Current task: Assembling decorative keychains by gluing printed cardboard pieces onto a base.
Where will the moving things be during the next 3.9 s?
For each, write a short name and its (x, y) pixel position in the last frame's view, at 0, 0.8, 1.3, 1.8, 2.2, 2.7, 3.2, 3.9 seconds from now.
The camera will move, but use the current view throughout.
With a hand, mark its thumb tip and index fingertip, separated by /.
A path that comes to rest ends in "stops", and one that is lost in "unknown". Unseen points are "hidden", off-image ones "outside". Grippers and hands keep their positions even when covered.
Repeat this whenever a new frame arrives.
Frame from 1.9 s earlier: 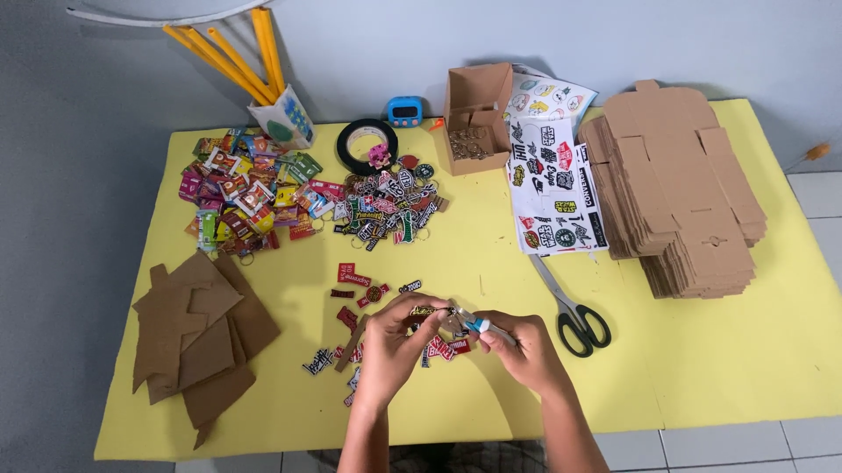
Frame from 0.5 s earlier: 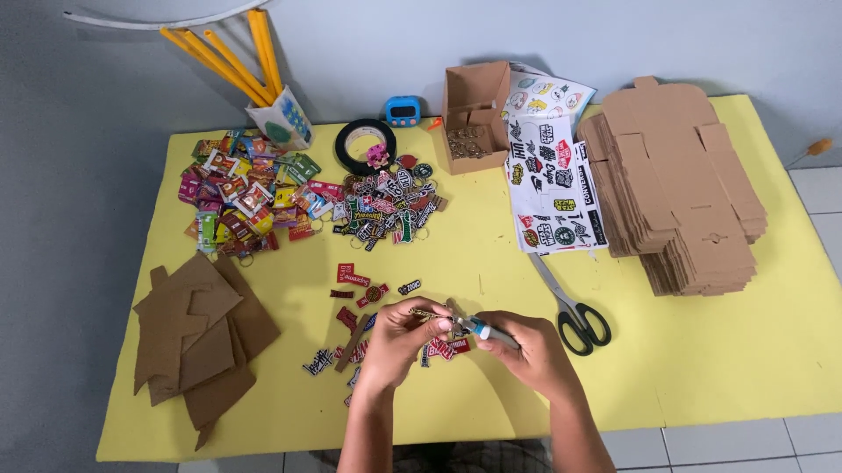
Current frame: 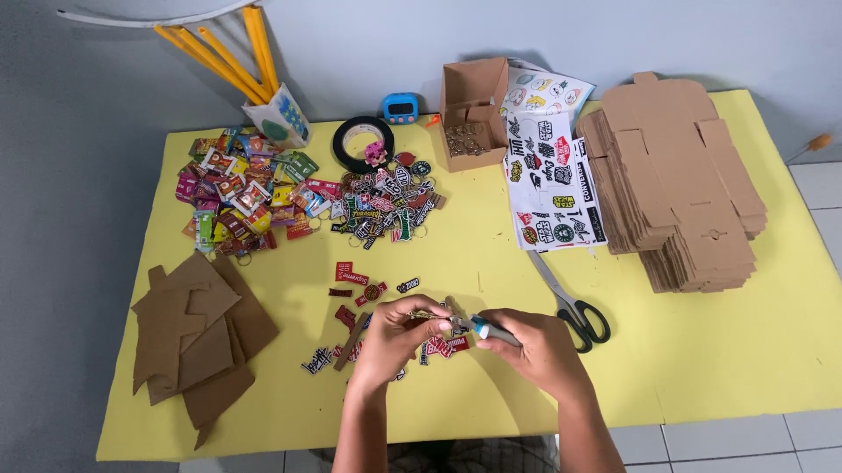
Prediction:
blue-handled pliers: (484, 328) (480, 332) (478, 333) (482, 328) (484, 343) (490, 355) (489, 354) (484, 350)
metal key ring with chain: (454, 326) (450, 325) (448, 324) (451, 321) (455, 338) (457, 359) (453, 361) (447, 355)
left hand: (451, 324)/(451, 316) (449, 324)/(447, 318) (443, 326)/(448, 323) (427, 319)/(448, 315) (443, 336)/(453, 343) (445, 347)/(451, 368) (436, 345)/(445, 366) (434, 351)/(435, 360)
right hand: (481, 343)/(484, 319) (482, 339)/(475, 351) (476, 339)/(472, 349) (472, 338)/(478, 320) (472, 354)/(486, 320) (481, 371)/(487, 326) (494, 370)/(491, 324) (475, 347)/(487, 323)

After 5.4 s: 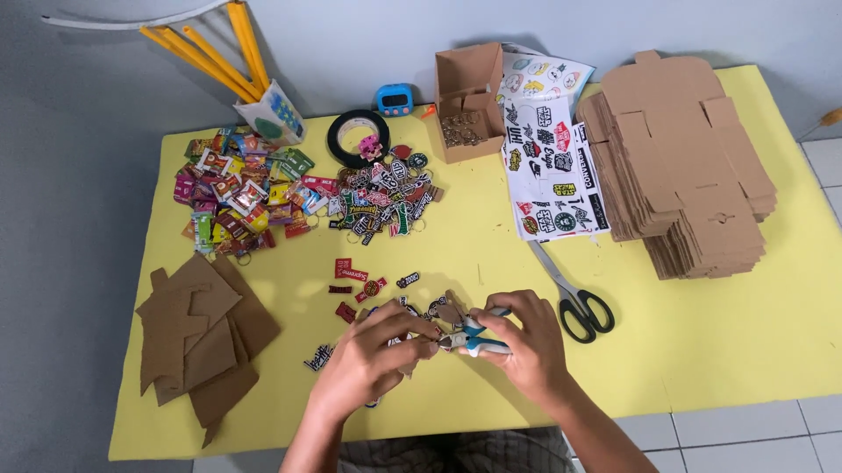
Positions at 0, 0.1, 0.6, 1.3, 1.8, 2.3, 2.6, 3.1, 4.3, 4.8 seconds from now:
blue-handled pliers: (475, 339) (475, 341) (488, 356) (478, 343) (478, 339) (472, 339) (469, 341) (462, 340) (469, 349) (469, 347)
yellow and black logo tag: hidden hidden (418, 375) (413, 346) (417, 329) (411, 333) (413, 337) (404, 339) (410, 368) (413, 357)
metal key ring with chain: (438, 342) (438, 343) (452, 363) (448, 347) (448, 344) (439, 337) (440, 332) (434, 329) (448, 345) (444, 340)
left hand: (421, 341)/(424, 350) (420, 345)/(426, 351) (448, 361)/(444, 362) (442, 349)/(444, 343) (445, 341)/(443, 339) (440, 335)/(440, 331) (428, 328)/(439, 332) (413, 329)/(425, 336) (431, 347)/(437, 349) (436, 339)/(436, 337)
right hand: (461, 353)/(475, 313) (458, 354)/(475, 313) (482, 367)/(492, 328) (477, 361)/(472, 323) (465, 359)/(469, 327) (467, 353)/(461, 351) (465, 348)/(443, 349) (449, 351)/(450, 339) (452, 356)/(474, 330) (451, 355)/(468, 324)

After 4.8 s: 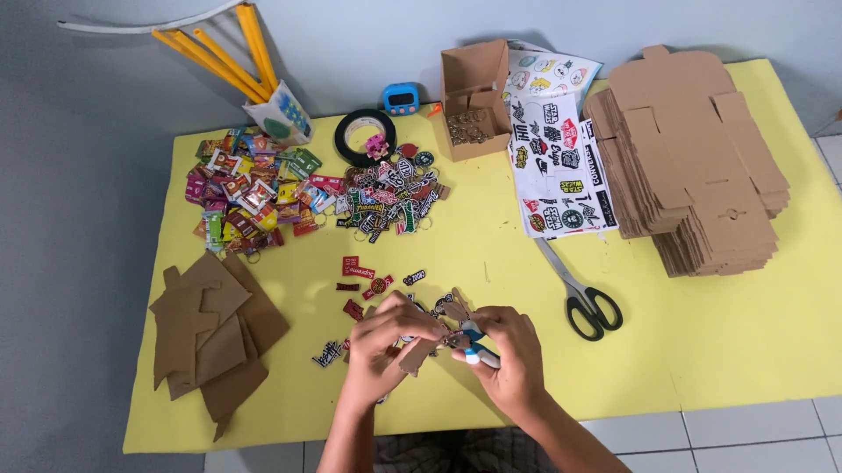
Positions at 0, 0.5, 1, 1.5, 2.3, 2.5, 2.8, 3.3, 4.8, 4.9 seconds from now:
blue-handled pliers: (474, 346) (477, 338) (477, 333) (480, 332) (505, 260) (508, 257) (505, 259) (513, 256) stops
yellow and black logo tag: (417, 355) (428, 346) (426, 314) (416, 290) (385, 287) (384, 288) (391, 286) (371, 292) hidden hidden
metal key ring with chain: (449, 339) (450, 335) (450, 326) (443, 313) (477, 249) stops
left hand: (440, 337)/(440, 335) (441, 334)/(441, 326) (438, 321)/(442, 323) (428, 308)/(424, 317) (407, 292)/(403, 284) (398, 293)/(395, 283) (402, 296)/(401, 288) (377, 297)/(370, 284) (425, 295)/(422, 286) (427, 297)/(423, 286)
right hand: (456, 353)/(472, 323) (460, 349)/(470, 324) (462, 345)/(468, 321) (470, 345)/(470, 329) (501, 267)/(516, 254) (504, 265)/(521, 251) (499, 264)/(515, 249) (504, 263)/(525, 243) (490, 279)/(487, 274) (489, 277)/(490, 275)

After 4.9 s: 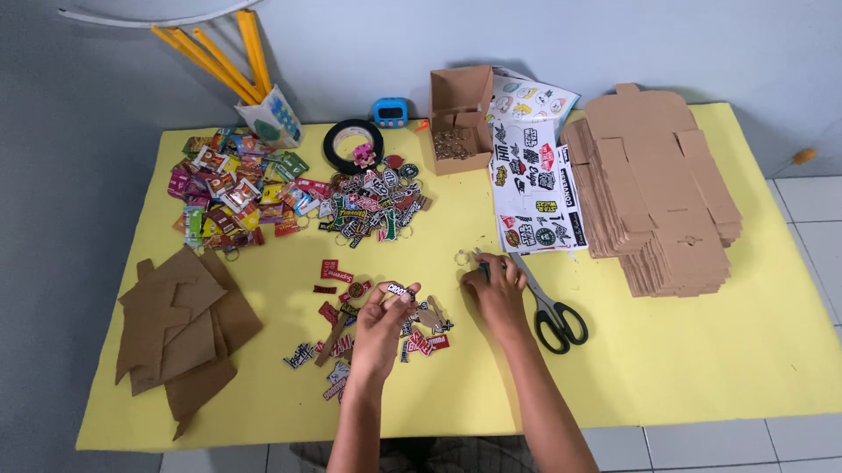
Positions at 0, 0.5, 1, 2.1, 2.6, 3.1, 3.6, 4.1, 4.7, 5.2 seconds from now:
black and white logo tag: (397, 289) (402, 296) (419, 284) (419, 282) (419, 284) (417, 282) (417, 282) (412, 282) (418, 285) (422, 287)
thin metal needle: hidden hidden (462, 276) (433, 278) (431, 279) (429, 280) (425, 287) (425, 288) (428, 297) (432, 294)
left hand: (405, 299)/(402, 288) (408, 301)/(409, 295) (419, 288)/(417, 276) (420, 287)/(416, 275) (419, 288)/(415, 276) (419, 287)/(415, 275) (419, 286)/(415, 275) (410, 283)/(413, 279) (419, 290)/(422, 286) (423, 291)/(429, 286)
right hand: (468, 286)/(468, 284) (468, 285)/(468, 287) (471, 282)/(464, 279) (434, 279)/(435, 276) (433, 279)/(435, 278) (431, 283)/(433, 282) (429, 291)/(429, 291) (430, 295)/(431, 296) (430, 302)/(433, 313) (432, 303)/(436, 313)

